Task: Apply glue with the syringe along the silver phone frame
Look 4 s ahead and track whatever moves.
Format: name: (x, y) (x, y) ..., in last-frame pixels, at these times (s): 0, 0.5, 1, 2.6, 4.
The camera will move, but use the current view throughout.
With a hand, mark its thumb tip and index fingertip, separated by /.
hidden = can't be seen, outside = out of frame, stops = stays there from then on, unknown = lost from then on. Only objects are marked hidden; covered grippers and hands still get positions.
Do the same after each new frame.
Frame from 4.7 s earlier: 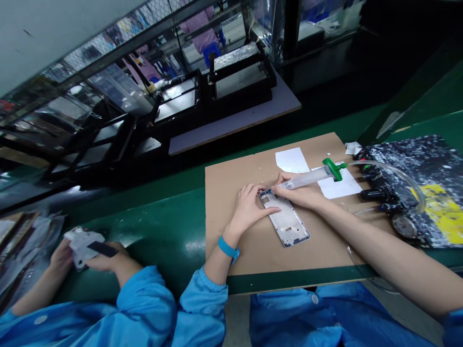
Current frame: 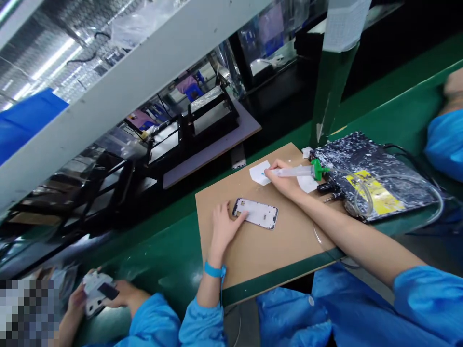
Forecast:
clear glue syringe with green cap: (295, 172) (288, 172) (287, 173) (273, 172) (278, 185)
silver phone frame: (255, 213) (258, 214) (259, 214) hidden (264, 223)
left hand: (243, 212)/(231, 203) (252, 210)/(238, 195) (253, 211)/(240, 196) unknown
right hand: (266, 172)/(274, 176) (265, 177)/(274, 179) (264, 178)/(273, 181) (254, 171)/(258, 168) (251, 200)/(262, 198)

